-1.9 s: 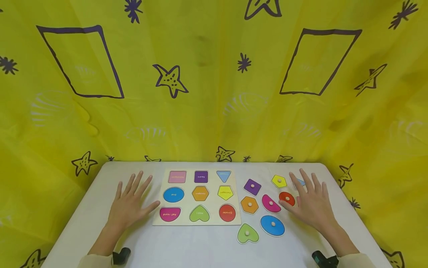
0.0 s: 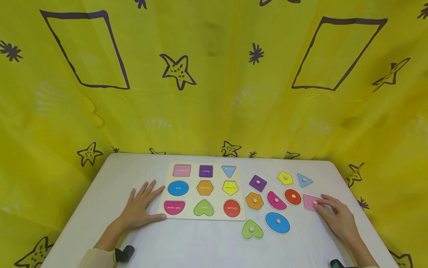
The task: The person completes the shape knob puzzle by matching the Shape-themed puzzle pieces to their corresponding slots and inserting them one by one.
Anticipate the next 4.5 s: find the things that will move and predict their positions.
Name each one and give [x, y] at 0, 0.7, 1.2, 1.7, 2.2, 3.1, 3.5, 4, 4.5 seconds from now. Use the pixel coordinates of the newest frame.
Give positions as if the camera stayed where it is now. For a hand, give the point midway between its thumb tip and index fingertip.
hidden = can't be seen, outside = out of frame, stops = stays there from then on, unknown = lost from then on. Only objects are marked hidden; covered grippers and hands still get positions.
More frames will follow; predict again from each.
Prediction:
pink rectangle puzzle piece: [314, 203] [314, 203] [316, 199] [307, 183] [283, 171] [225, 164] [204, 165] [185, 169] [181, 171]
right hand: [319, 203] [319, 202] [321, 199] [312, 183] [288, 169] [228, 164] [207, 165] [189, 168] [185, 170]

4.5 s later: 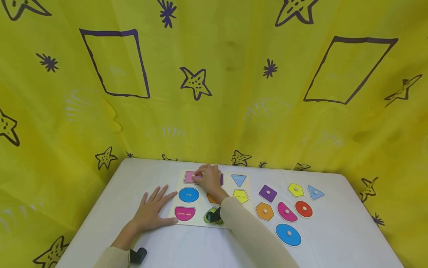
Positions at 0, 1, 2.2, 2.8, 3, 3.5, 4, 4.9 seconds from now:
right hand: [196, 176] [196, 177] [235, 178] [267, 184] [273, 187] [273, 191] stops

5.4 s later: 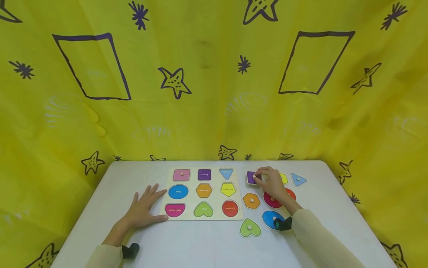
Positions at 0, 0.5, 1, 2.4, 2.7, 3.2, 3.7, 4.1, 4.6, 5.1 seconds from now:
purple square puzzle piece: [254, 178] [246, 171] [230, 166] [205, 174] stops
right hand: [257, 177] [249, 171] [234, 166] [207, 174] [207, 174] [206, 174] [206, 174] [206, 174] [208, 174] [225, 170]

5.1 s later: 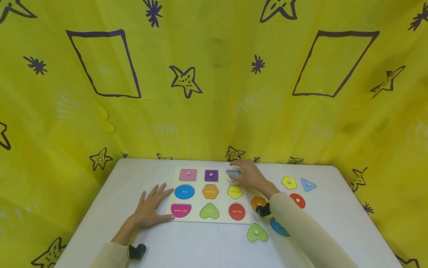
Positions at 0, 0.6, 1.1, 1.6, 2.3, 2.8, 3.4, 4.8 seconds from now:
light blue triangle puzzle piece: [308, 185] [308, 185] [308, 185] [308, 185] [308, 184] [308, 184] [307, 184] [265, 165]
right hand: [233, 171] [272, 172] [297, 175] [311, 182] [313, 185] [313, 185] [313, 185] [270, 165]

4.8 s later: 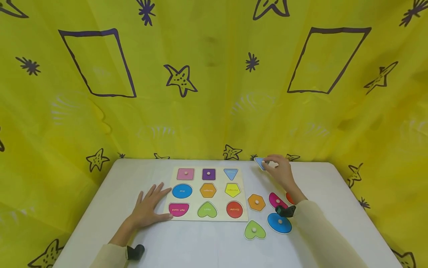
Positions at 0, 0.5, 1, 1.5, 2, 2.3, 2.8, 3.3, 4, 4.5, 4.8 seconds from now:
light blue triangle puzzle piece: [261, 162] [245, 165] [235, 170] [231, 173] stops
right hand: [267, 163] [249, 166] [239, 170] [235, 172] [234, 173] [234, 173] [234, 173] [235, 172] [246, 173] [261, 182] [271, 191]

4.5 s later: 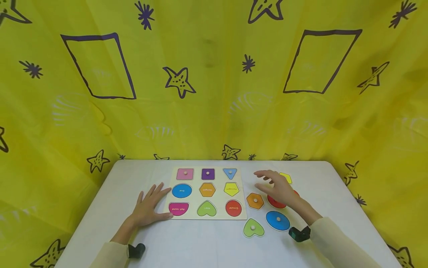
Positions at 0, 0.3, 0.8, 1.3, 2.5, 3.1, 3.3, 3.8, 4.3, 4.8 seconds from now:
blue oval puzzle piece: [278, 220] [278, 220] [278, 220] [278, 220] [278, 220] [278, 220] [278, 218] [273, 198] [255, 186] [236, 174]
right hand: [259, 180] [268, 189] [278, 203] [280, 214] [280, 220] [281, 221] [281, 218] [277, 199] [259, 186] [240, 175]

